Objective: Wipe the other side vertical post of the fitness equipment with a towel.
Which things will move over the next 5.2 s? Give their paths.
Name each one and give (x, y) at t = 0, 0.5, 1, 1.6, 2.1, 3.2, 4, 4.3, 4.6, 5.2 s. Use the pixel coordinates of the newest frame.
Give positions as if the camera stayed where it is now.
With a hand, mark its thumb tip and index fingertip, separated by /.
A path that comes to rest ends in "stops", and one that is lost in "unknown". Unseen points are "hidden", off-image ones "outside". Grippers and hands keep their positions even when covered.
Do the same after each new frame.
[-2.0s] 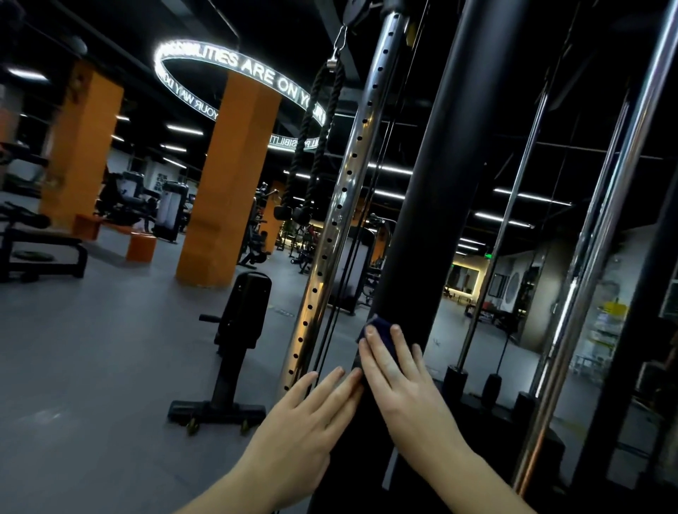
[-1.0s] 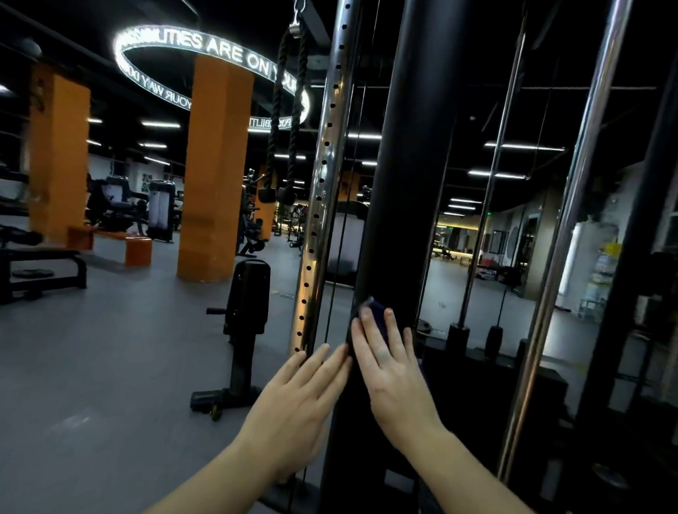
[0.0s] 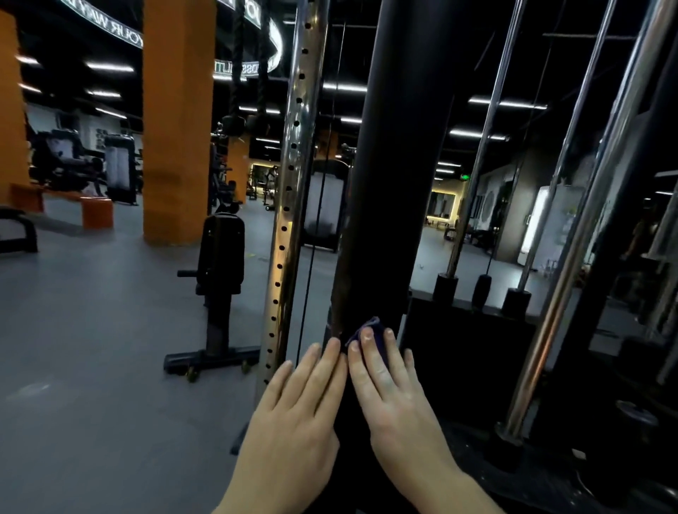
dark blue towel: (371, 333) (363, 312) (366, 275) (363, 275) (363, 302) (362, 387) (371, 447) (391, 379) (389, 371) (365, 442)
left hand: (323, 420)/(339, 356) (312, 431)/(334, 366) (320, 429)/(337, 371) (312, 428)/(333, 364) (313, 434)/(332, 365) (299, 454)/(324, 392) outside/(326, 454) outside/(329, 456) (302, 509)/(324, 442) (292, 504)/(313, 433)
right hand: (364, 395)/(359, 341) (361, 381)/(351, 325) (366, 342)/(346, 289) (361, 352)/(344, 290) (364, 369)/(346, 314) (349, 465)/(343, 400) outside/(367, 456) (359, 446)/(384, 386) (351, 434)/(377, 377) outside/(346, 457)

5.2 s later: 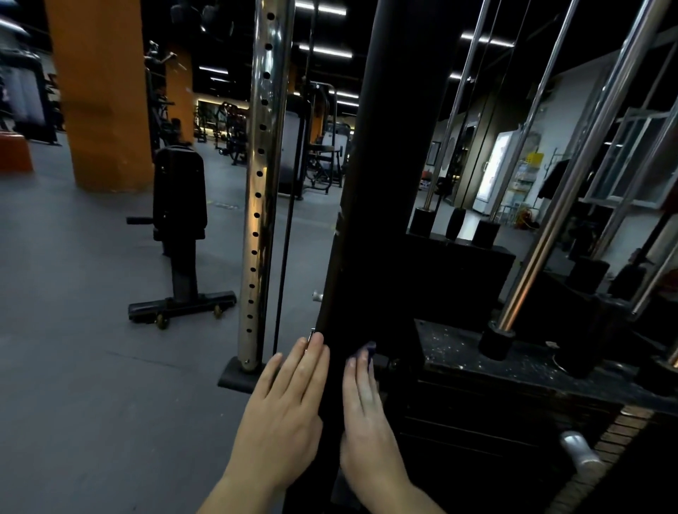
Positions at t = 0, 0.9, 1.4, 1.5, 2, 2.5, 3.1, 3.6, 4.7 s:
dark blue towel: (370, 350) (349, 288) (386, 149) (393, 115) outside outside outside outside hidden
left hand: (303, 408)/(319, 346) (308, 403)/(320, 339) (336, 287)/(352, 222) (337, 260)/(355, 187) outside outside unknown
right hand: (348, 415)/(358, 361) (340, 349)/(334, 298) (380, 232)/(375, 165) (386, 204)/(381, 131) outside outside unknown

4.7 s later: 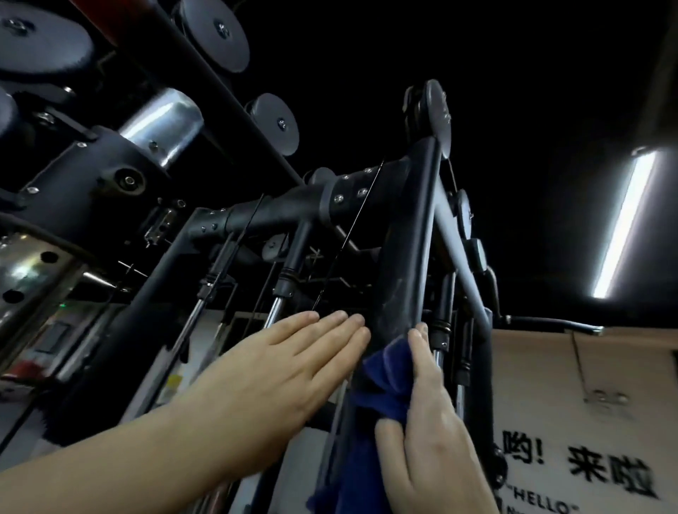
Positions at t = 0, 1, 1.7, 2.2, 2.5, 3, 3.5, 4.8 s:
dark blue towel: (371, 419) (359, 428) (373, 365) (368, 341) (366, 368) (356, 458) outside outside
left hand: (292, 398)/(346, 329) (352, 392)/(379, 300) (311, 400)/(358, 312) (338, 401)/(353, 302) (337, 407)/(361, 302) (300, 436)/(346, 340) (300, 490)/(345, 393) outside
right hand: (385, 419)/(405, 329) (378, 377)/(383, 309) (386, 319)/(387, 278) (382, 321)/(389, 267) (381, 344)/(383, 279) (377, 416)/(373, 357) (367, 476)/(379, 402) outside

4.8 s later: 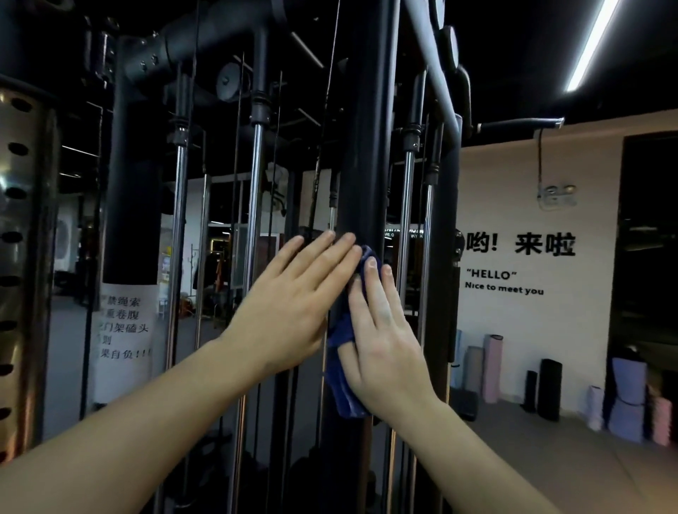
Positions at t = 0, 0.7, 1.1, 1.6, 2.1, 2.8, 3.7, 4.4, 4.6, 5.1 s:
dark blue towel: (342, 350) (343, 389) (346, 438) outside outside outside outside outside outside outside
left hand: (327, 306)/(350, 247) (312, 379)/(336, 309) (303, 418)/(334, 349) (307, 509)/(330, 438) outside/(328, 498) outside outside outside outside outside
right hand: (347, 327)/(360, 275) (353, 378)/(357, 330) (356, 422)/(354, 379) outside/(339, 490) outside outside outside outside outside outside

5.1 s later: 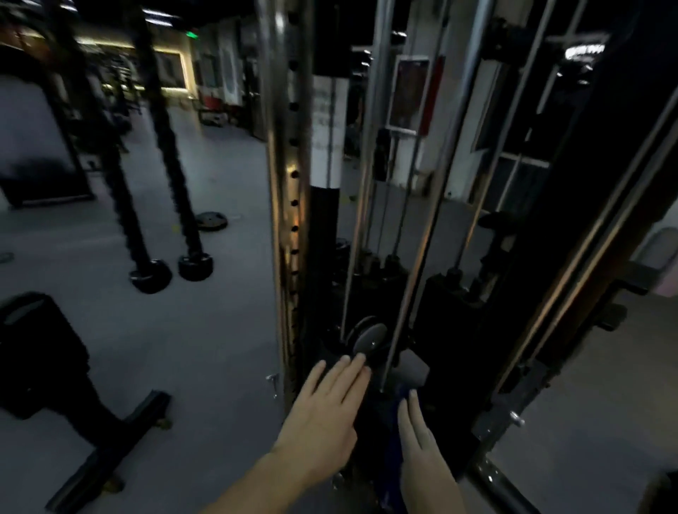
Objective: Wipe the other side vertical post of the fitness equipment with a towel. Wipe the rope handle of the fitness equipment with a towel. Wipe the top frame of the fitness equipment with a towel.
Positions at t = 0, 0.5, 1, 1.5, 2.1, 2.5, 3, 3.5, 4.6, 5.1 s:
dark blue towel: (393, 450) (244, 344) outside outside outside outside (41, 233) (143, 190) (279, 76) (296, 50)
left hand: (347, 437)/(364, 375) (183, 346)/(181, 279) outside unknown
right hand: (395, 486)/(395, 411) (262, 329)/(237, 275) (12, 418)/outside outside outside outside (54, 190)/(75, 180) (165, 162)/(182, 158) (289, 26)/outside outside

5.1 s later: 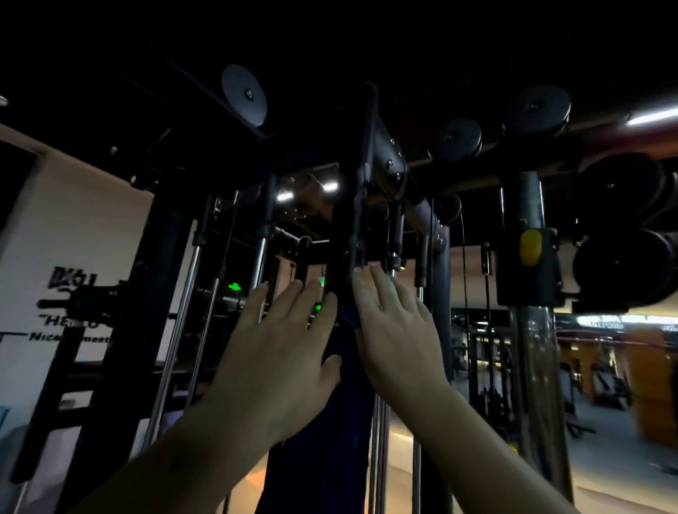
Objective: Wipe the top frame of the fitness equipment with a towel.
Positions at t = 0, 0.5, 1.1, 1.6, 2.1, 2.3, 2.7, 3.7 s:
dark blue towel: (331, 424) (340, 340) (312, 310) (343, 235) (335, 214) (332, 204) (338, 208) (361, 281)
left hand: (335, 361)/(320, 312) (343, 260)/(328, 209) (347, 221)/(319, 168) (330, 203)/(327, 173) (298, 208)/(313, 164) (311, 205)/(324, 161) (314, 201)/(332, 157) (321, 249)/(341, 205)
right hand: (356, 319)/(364, 268) (359, 226)/(371, 186) (320, 276)/(344, 231) (339, 222)/(349, 239) (334, 207)/(340, 224) (338, 196)/(341, 212) (343, 199)/(346, 220) (335, 298)/(324, 306)

